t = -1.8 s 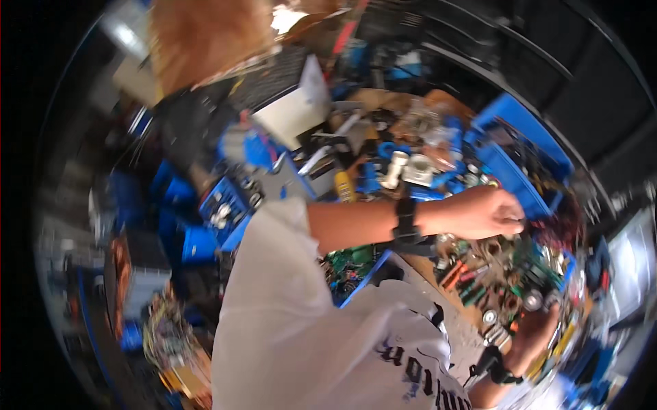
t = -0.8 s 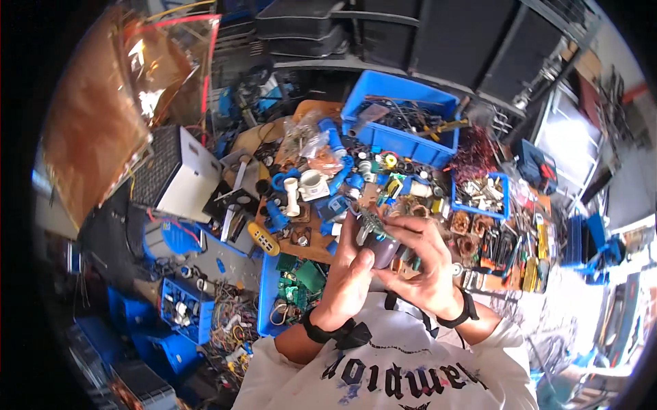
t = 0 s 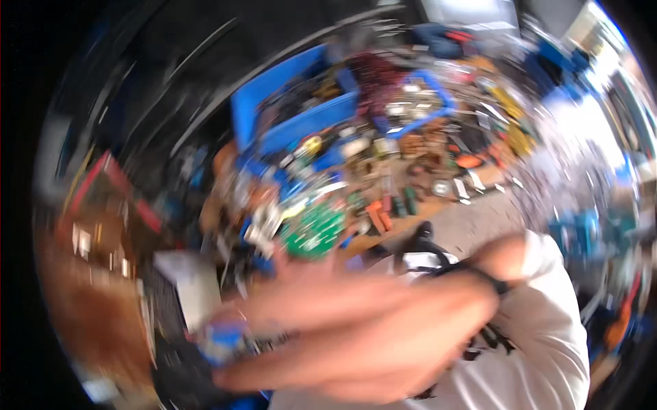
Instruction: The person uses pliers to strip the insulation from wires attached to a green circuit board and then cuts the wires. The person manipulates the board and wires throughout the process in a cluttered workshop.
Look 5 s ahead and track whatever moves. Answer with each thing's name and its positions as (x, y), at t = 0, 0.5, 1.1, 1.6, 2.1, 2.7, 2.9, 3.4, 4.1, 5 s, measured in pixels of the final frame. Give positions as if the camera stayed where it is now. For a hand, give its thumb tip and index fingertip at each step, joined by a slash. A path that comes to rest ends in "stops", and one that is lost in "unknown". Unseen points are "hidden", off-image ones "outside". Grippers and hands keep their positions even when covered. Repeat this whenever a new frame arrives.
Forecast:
green circuit board assembly with capacitors and wires: (313, 228) (308, 252) (306, 246) (279, 266) (303, 251) (375, 238) (394, 230) (440, 196) (422, 217) (432, 234)
left hand: (267, 235)/(301, 207) (262, 271)/(305, 211) (264, 258)/(293, 220) (243, 285)/(270, 239) (266, 266)/(295, 224) (334, 263)/(359, 196) (366, 258)/(376, 185) (413, 193)/(411, 166) (404, 223)/(401, 185) (424, 249)/(413, 206)
right hand: (362, 246)/(315, 210) (380, 218)/(369, 216) (529, 199)/(483, 164) (388, 217)/(372, 194) (422, 217)/(407, 204) (436, 227)/(419, 210) (444, 225)/(426, 206) (492, 166)/(472, 149) (474, 169)/(454, 154) (467, 191)/(438, 186)

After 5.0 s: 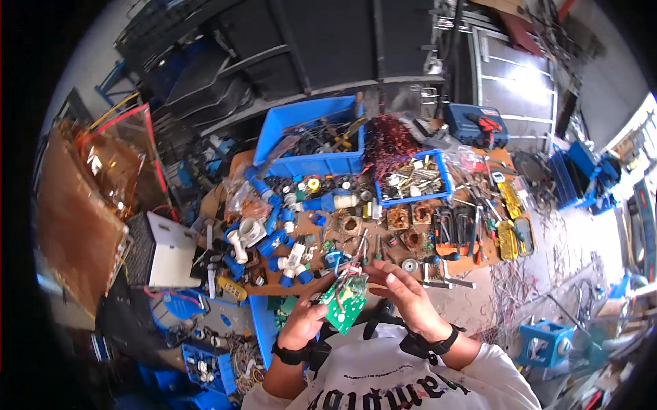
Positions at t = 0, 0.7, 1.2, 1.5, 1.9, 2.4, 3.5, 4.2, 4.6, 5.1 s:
green circuit board assembly with capacitors and wires: (345, 300) (298, 291) (253, 288) (250, 295) (254, 292) (249, 300) (233, 283) (243, 311) (245, 288) (243, 283)
left hand: (323, 308)/(344, 272) (269, 297)/(301, 265) (232, 293)/(263, 261) (222, 302)/(261, 266) (226, 301)/(268, 264) (221, 312)/(263, 266) (205, 288)/(241, 246) (237, 344)/(249, 296) (253, 332)/(250, 284) (261, 321)/(235, 260)
right hand: (390, 277)/(374, 263) (341, 280)/(332, 270) (355, 283)/(345, 278) (314, 275)/(318, 250) (341, 293)/(350, 258) (262, 303)/(274, 269) (267, 317)/(274, 277) (266, 275)/(263, 282) (251, 271)/(252, 258) (246, 274)/(249, 253)

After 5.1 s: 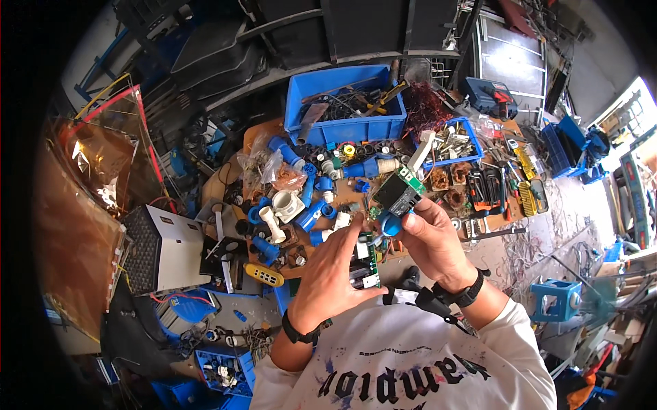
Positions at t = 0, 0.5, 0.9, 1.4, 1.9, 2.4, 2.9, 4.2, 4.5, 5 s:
green circuit board assembly with capacitors and wires: (378, 238) (382, 239) (379, 229) (364, 229) (351, 242) (351, 247) (351, 234) (350, 215) stops
left hand: (383, 288)/(359, 212) (401, 290)/(364, 214) (352, 262)/(383, 227) (364, 255)/(340, 211) (351, 255)/(304, 232) (346, 260)/(293, 245) (349, 257)/(298, 222) (348, 236)/(318, 199) (348, 229)/(332, 202) (341, 229)/(334, 208)
right hand: (404, 219)/(395, 195) (416, 205)/(390, 191) (418, 195)/(394, 187) (448, 192)/(406, 181) (444, 182)/(396, 183) (446, 195)/(400, 186) (439, 192)/(395, 195) (435, 188)/(380, 233) (430, 193)/(385, 243) (433, 196)/(399, 245)

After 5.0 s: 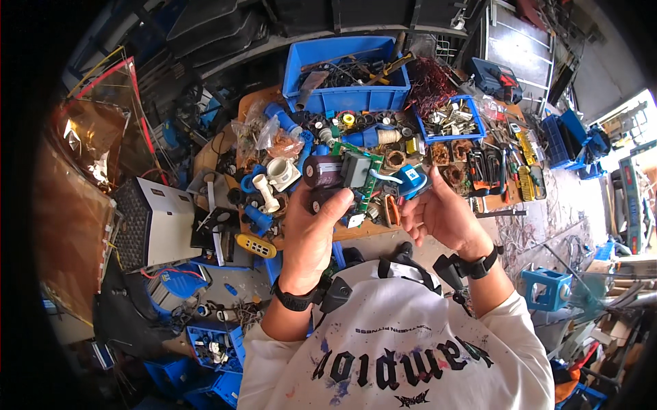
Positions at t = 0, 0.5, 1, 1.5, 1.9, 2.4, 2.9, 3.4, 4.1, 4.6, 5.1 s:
green circuit board assembly with capacitors and wires: (355, 180) (359, 177) (357, 177) (364, 176) (362, 179) (356, 199) (356, 201) (358, 199) stops
left hand: (346, 192)/(338, 169) (326, 182)/(343, 169) (320, 180)/(335, 170) (323, 164)/(328, 161) (332, 168)/(344, 165) (332, 190)/(343, 194) (336, 202)/(331, 204) (364, 214)/(364, 215) (369, 221)/(366, 214) (365, 224)/(364, 218) (365, 222)/(363, 218)
right hand: (442, 165)/(404, 214) (398, 208)/(423, 142) (408, 203)/(412, 158) (419, 176)/(403, 181) (401, 169)/(388, 185) (377, 188)/(368, 203) (372, 200)/(360, 215) (370, 205)/(365, 211) (397, 218)/(400, 208) (391, 230)/(401, 205) (397, 221)/(404, 200)

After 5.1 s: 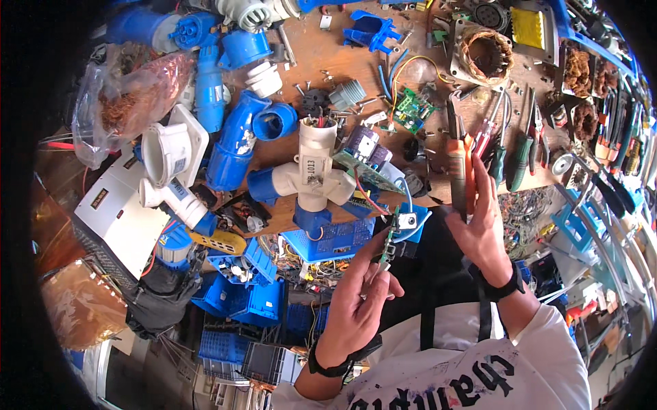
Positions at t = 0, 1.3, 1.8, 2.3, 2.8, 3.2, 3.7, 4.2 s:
green circuit board assembly with capacitors and wires: (380, 184) (386, 185) (397, 174) (398, 175) (390, 180) (399, 176) stops
orange-handled cutting pliers: (459, 152) (488, 233) (505, 229) (497, 230) (487, 227) (502, 219) (511, 217) (509, 223)
left hand: (387, 275)/(382, 237) (396, 227)/(402, 206) (446, 217)/(424, 190) (444, 222)/(414, 199) (437, 222)/(418, 208) (456, 207)/(449, 199) (455, 209)/(445, 206) (469, 245)/(462, 236)
right hand: (457, 212)/(479, 157) (492, 288)/(481, 250) (502, 288)/(495, 250) (496, 286)/(488, 248) (483, 281)/(474, 249) (493, 276)/(486, 242) (502, 270)/(494, 238) (494, 277)/(489, 246)

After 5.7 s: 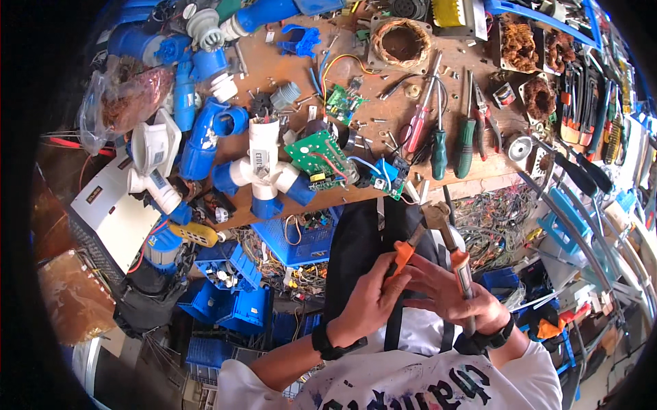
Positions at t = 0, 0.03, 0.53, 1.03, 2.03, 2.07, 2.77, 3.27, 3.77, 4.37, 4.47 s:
green circuit board assembly with capacitors and wires: (337, 164) (337, 164) (337, 164) (337, 164) (332, 155) (332, 156) (333, 166) (335, 162) (337, 162) (343, 154) (345, 153)
orange-handled cutting pliers: (435, 252) (434, 253) (442, 260) (455, 246) (420, 243) (420, 243) (397, 244) (387, 237) (393, 220) (398, 209) (399, 212)
left hand: (406, 276)/(401, 254) (406, 276)/(400, 256) (415, 282)/(409, 259) (398, 261)/(401, 253) (335, 147)/(283, 132) (332, 147)/(286, 133) (330, 184)/(272, 145) (338, 183)/(283, 137) (340, 186)/(298, 126) (347, 181)/(316, 118) (349, 180)/(318, 115)
right hand: (452, 315)/(414, 261) (453, 318)/(414, 260) (444, 327)/(436, 248) (454, 314)/(444, 231) (426, 302)/(413, 242) (425, 301)/(411, 244) (407, 300)/(390, 245) (394, 293)/(377, 235) (408, 272)/(390, 215) (424, 253)/(399, 193) (425, 253)/(400, 193)

